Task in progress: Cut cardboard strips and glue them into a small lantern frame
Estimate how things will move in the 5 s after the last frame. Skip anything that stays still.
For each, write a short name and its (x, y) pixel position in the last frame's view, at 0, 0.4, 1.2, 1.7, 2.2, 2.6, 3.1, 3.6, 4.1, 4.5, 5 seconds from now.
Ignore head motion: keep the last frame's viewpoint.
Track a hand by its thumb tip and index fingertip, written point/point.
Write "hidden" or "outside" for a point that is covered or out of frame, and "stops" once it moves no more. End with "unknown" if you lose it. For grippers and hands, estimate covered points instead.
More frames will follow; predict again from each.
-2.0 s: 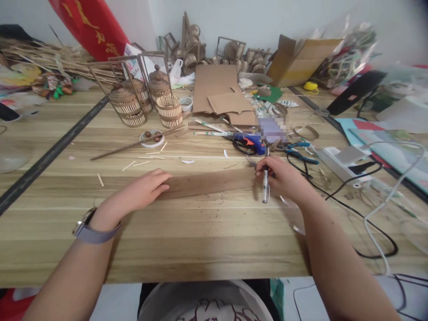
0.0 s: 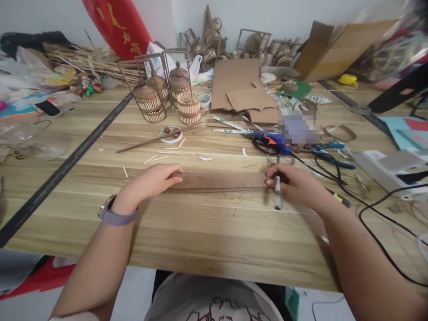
left hand: (181, 178)/(182, 177) (181, 179)/(181, 178) (181, 181)/(181, 179) (180, 182)/(180, 180) (176, 179)/(179, 172) (183, 188)/(188, 178) (183, 187)/(189, 178) (183, 187)/(187, 185) (183, 187)/(189, 183) stops

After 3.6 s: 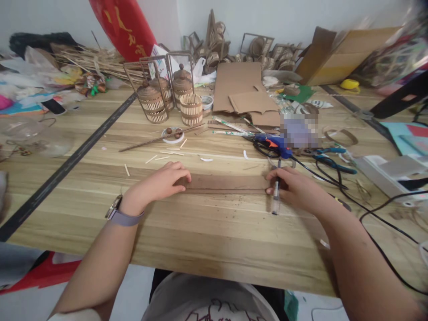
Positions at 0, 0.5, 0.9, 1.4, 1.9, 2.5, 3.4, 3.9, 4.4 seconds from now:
left hand: (184, 187)/(187, 185) (184, 187)/(190, 183) (184, 186)/(191, 182) (184, 187)/(191, 182) (184, 187)/(191, 182) (183, 186)/(191, 182) (175, 186)/(190, 180) (172, 182)/(188, 180) (173, 180)/(190, 180)
right hand: (267, 188)/(267, 182) (267, 188)/(268, 183) (268, 188)/(268, 184) (271, 187)/(269, 184) (280, 188)/(271, 185) stops

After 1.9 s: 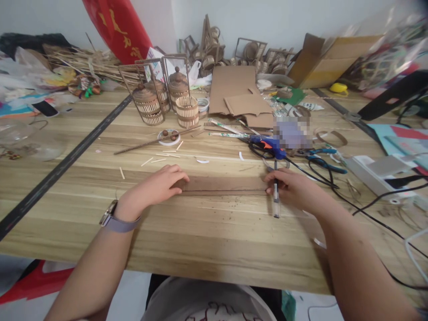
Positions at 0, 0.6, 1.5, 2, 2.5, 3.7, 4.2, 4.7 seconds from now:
brown cardboard strip: (215, 184) (215, 183) (215, 184) (216, 183) (216, 184) (223, 184) stops
black and clear pen: (276, 189) (277, 190) (278, 190) (278, 190) (277, 190) (319, 170) (282, 181) (276, 182)
left hand: (180, 189)/(187, 184) (179, 189)/(187, 184) (172, 188)/(186, 182) (168, 185)/(185, 182) (169, 182)/(186, 182) (222, 181)/(246, 183) (215, 183)/(242, 182) (217, 184)/(244, 184)
right hand: (274, 189)/(266, 186) (277, 188)/(267, 187) (276, 186)/(267, 187) (274, 186)/(267, 187) (275, 187)/(267, 188) (292, 163)/(274, 165) (250, 188)/(250, 188) (246, 189)/(245, 189)

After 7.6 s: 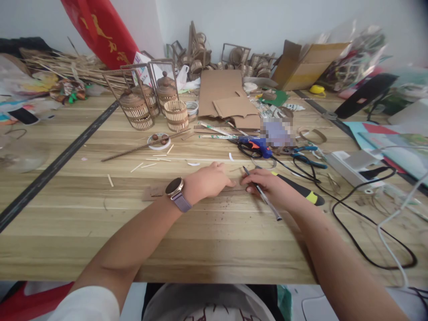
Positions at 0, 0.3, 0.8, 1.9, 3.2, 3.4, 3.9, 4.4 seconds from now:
black and clear pen: (261, 193) (261, 193) (274, 190) (290, 177) (268, 187) (296, 185) (295, 212) (291, 294)
right hand: (247, 187)/(242, 188) (249, 188)/(243, 188) (261, 186)/(257, 188) (261, 173)/(251, 169) (243, 188)/(246, 192) (268, 186)/(271, 191) unknown

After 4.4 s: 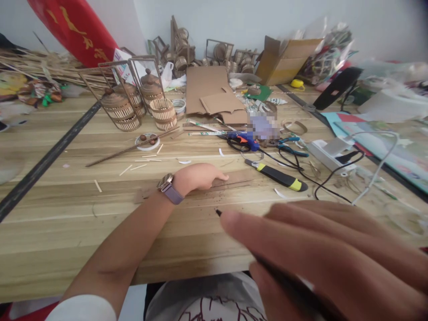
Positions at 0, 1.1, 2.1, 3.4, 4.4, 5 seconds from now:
brown cardboard strip: (204, 182) (205, 183) (205, 184) (190, 186) stops
black and clear pen: (278, 272) (261, 180) (248, 182) (259, 194) (209, 195) (210, 196)
left hand: (210, 183)/(229, 179) (209, 182)/(234, 180) (213, 185)/(232, 185) (174, 189)/(189, 182) (173, 193)/(186, 186) (172, 193)/(186, 188)
right hand: (251, 250)/(223, 248) (237, 184)/(234, 184) (226, 186)/(223, 184) (241, 182)/(236, 175) (198, 187)/(196, 186) (199, 187)/(197, 186)

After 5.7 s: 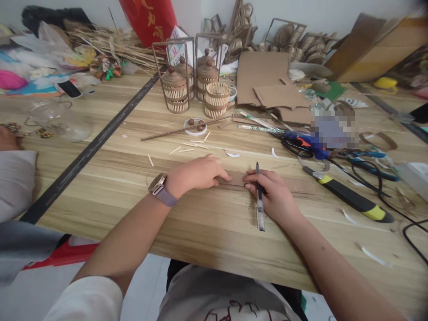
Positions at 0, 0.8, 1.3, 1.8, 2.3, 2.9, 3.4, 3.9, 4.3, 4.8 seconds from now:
brown cardboard strip: (234, 180) (234, 179) (233, 179) (233, 179) (234, 179) (238, 180) (242, 183) (239, 177) (237, 172) (237, 172)
black and clear pen: (259, 196) (301, 181) (286, 192) (282, 195) (298, 193) (261, 195) (271, 195) (288, 194) (293, 191) (293, 187)
left hand: (216, 181)/(231, 181) (217, 181)/(231, 182) (215, 183)/(231, 182) (216, 182)/(232, 182) (213, 177)/(230, 181) (217, 180)/(234, 184) (223, 192)/(240, 184) (215, 180)/(231, 170) (203, 170)/(214, 164) (209, 178)/(217, 170)
right hand: (248, 184)/(244, 183) (265, 173)/(253, 173) (260, 184)/(257, 175) (261, 184)/(254, 180) (267, 177)/(256, 168) (241, 188)/(242, 184) (249, 190)/(250, 185) (271, 189)/(271, 182) (280, 185)/(279, 181) (282, 179)/(279, 177)

